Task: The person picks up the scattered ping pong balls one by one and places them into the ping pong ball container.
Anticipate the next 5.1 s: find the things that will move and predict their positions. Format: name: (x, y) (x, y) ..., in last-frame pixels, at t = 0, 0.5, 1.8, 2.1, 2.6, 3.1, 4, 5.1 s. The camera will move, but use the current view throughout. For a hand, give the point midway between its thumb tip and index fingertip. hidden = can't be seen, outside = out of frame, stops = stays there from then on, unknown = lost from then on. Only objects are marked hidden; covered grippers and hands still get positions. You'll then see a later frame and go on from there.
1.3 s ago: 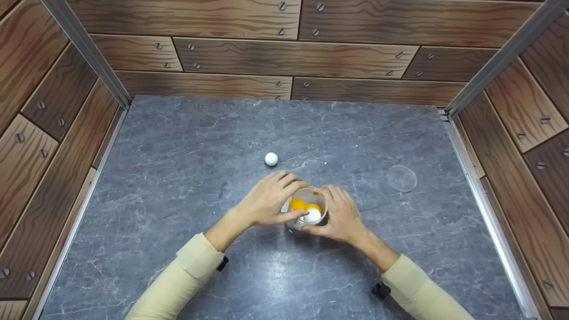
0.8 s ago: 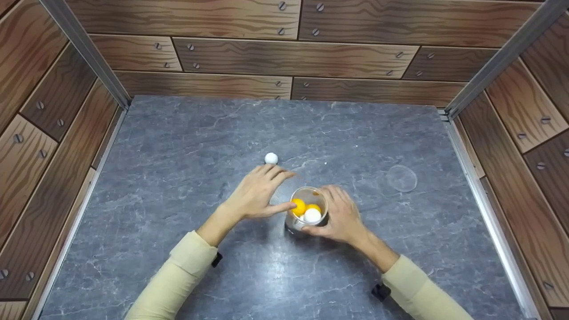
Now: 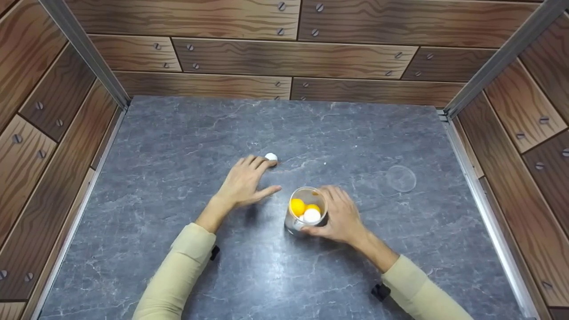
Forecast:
left hand: (287, 178) (277, 171) (283, 162) (283, 161) (283, 162) (282, 162) (278, 165) (288, 173)

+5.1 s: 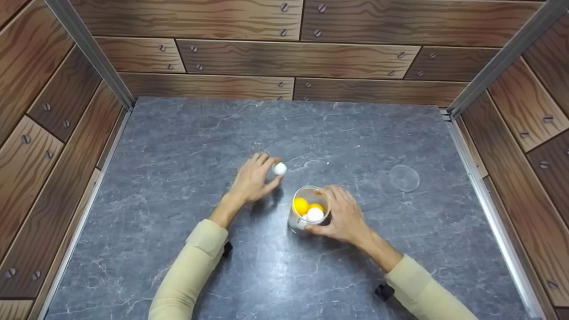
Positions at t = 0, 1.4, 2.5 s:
white ping pong ball: (279, 169) (308, 188) (314, 198)
left hand: (291, 172) (317, 189) (323, 200)

